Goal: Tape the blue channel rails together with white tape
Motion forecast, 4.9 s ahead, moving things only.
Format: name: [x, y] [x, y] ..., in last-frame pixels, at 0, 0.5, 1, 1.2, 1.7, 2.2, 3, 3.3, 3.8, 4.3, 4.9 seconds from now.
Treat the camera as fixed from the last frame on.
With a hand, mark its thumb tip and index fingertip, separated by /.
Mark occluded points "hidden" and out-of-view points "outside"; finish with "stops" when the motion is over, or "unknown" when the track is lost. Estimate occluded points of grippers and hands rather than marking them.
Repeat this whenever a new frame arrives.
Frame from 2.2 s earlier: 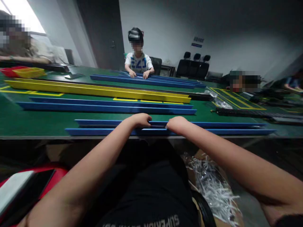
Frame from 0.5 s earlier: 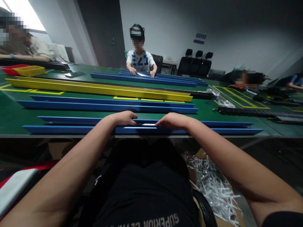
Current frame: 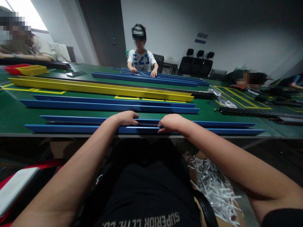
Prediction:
blue channel rail: [145, 128] [145, 128] [145, 128] [144, 128] [141, 127] [141, 127] [137, 127] [135, 127] [134, 128] [132, 128] [128, 128]
white tape roll: hidden hidden hidden hidden hidden hidden hidden hidden [185, 123] [185, 123] [173, 122]
left hand: [137, 124]/[137, 122] [138, 123]/[136, 123] [141, 124]/[140, 122] [147, 125]/[146, 122] [156, 125]/[154, 123] [155, 125]/[153, 122] [157, 125]/[154, 122] [166, 125]/[164, 123] [168, 126]/[166, 123] [169, 125]/[166, 123] [156, 125]/[154, 124]
right hand: [159, 132]/[159, 126] [158, 133]/[162, 128] [157, 134]/[162, 128] [158, 133]/[162, 128] [166, 131]/[163, 127] [174, 132]/[175, 129] [172, 135]/[173, 127] [173, 134]/[173, 126] [188, 116]/[188, 119] [193, 116]/[190, 121] [179, 115]/[179, 120]

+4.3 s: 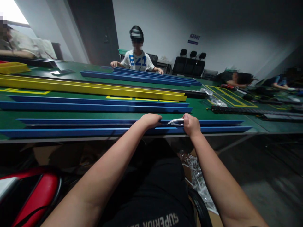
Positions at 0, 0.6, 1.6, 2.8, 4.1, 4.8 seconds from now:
blue channel rail: [124, 129] [120, 130] [111, 130] stops
white tape roll: [178, 122] [166, 122] [153, 124] [155, 123] [161, 121] [165, 119]
left hand: [162, 125]/[159, 123] [149, 125]/[147, 124] [136, 126]/[134, 124] [136, 126]/[136, 122] stops
right hand: [186, 116]/[182, 120] [171, 115]/[172, 120] [153, 119]/[157, 125] [157, 122]/[158, 123] [163, 121]/[164, 119] [174, 112]/[172, 115]

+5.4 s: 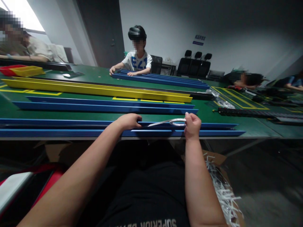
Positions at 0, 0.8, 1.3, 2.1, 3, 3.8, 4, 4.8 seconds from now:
left hand: [141, 127]/[141, 123] [142, 126]/[141, 123] [144, 127]/[144, 124] [148, 127]/[148, 124] [154, 127]/[153, 124] [159, 127]/[158, 124] stops

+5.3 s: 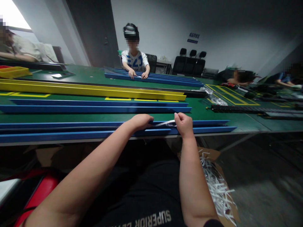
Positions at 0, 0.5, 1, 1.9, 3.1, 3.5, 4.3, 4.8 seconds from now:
blue channel rail: [113, 131] [103, 131] [102, 131] [102, 131] [103, 131] [103, 131] [103, 131] [105, 131]
white tape roll: [172, 124] [155, 125] [155, 125] [160, 124] stops
left hand: [152, 126]/[150, 125] [134, 127]/[131, 126] [130, 126]/[127, 126] [130, 126]/[128, 125] [135, 126]/[133, 124] [138, 126]/[135, 125] [143, 126]/[142, 124] [143, 126]/[141, 125]
right hand: [176, 114]/[179, 122] [156, 118]/[159, 125] [158, 118]/[162, 126] [160, 117]/[163, 123] [165, 119]/[166, 126] [165, 119]/[166, 126] [159, 119]/[163, 124] [160, 119]/[163, 124]

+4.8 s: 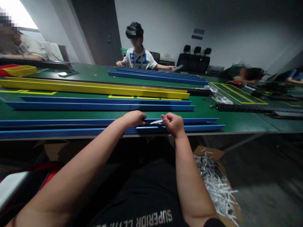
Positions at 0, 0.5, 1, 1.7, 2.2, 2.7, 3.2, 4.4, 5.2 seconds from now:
blue channel rail: [108, 128] [106, 127] [100, 128] [97, 128] [97, 128] [98, 128] [99, 128] stops
white tape roll: [162, 122] [152, 124] [150, 122] [157, 121] [162, 121] [164, 120] [163, 120] [162, 122] [160, 121]
left hand: [145, 124]/[143, 123] [137, 124]/[132, 123] [127, 123]/[124, 123] [126, 123]/[124, 123] [126, 123]/[124, 123] [127, 124]/[124, 123] [128, 123]/[127, 123] [137, 124]/[136, 121] [144, 123]/[143, 121]
right hand: [163, 117]/[165, 122] [153, 121]/[156, 123] [150, 122]/[153, 125] [157, 117]/[159, 121] [160, 115]/[164, 119] [162, 115]/[167, 119] [166, 115]/[169, 122] [166, 116]/[168, 123] [163, 116]/[165, 122]

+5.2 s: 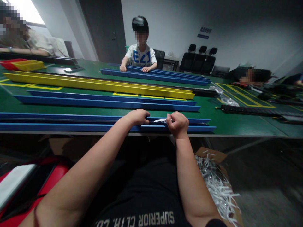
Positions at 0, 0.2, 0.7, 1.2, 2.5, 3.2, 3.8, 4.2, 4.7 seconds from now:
blue channel rail: [107, 124] [106, 124] [107, 125] [103, 124] [100, 124] stops
white tape roll: [166, 120] [166, 121] [164, 121] [157, 122] [167, 121] [168, 121] [166, 123] [164, 123] [186, 121]
left hand: [148, 122]/[148, 120] [148, 122]/[147, 120] [147, 122]/[144, 121] [139, 122]/[135, 122] [138, 122]/[136, 121] [139, 121]/[136, 121] [141, 121]/[137, 121] [142, 121]/[137, 121] [139, 122]/[137, 120]
right hand: [169, 116]/[170, 122] [168, 115]/[171, 122] [165, 116]/[169, 122] [158, 119]/[160, 123] [171, 113]/[172, 118] [168, 115]/[169, 120] [162, 119]/[171, 121] [163, 123]/[170, 119] [165, 121]/[168, 119]

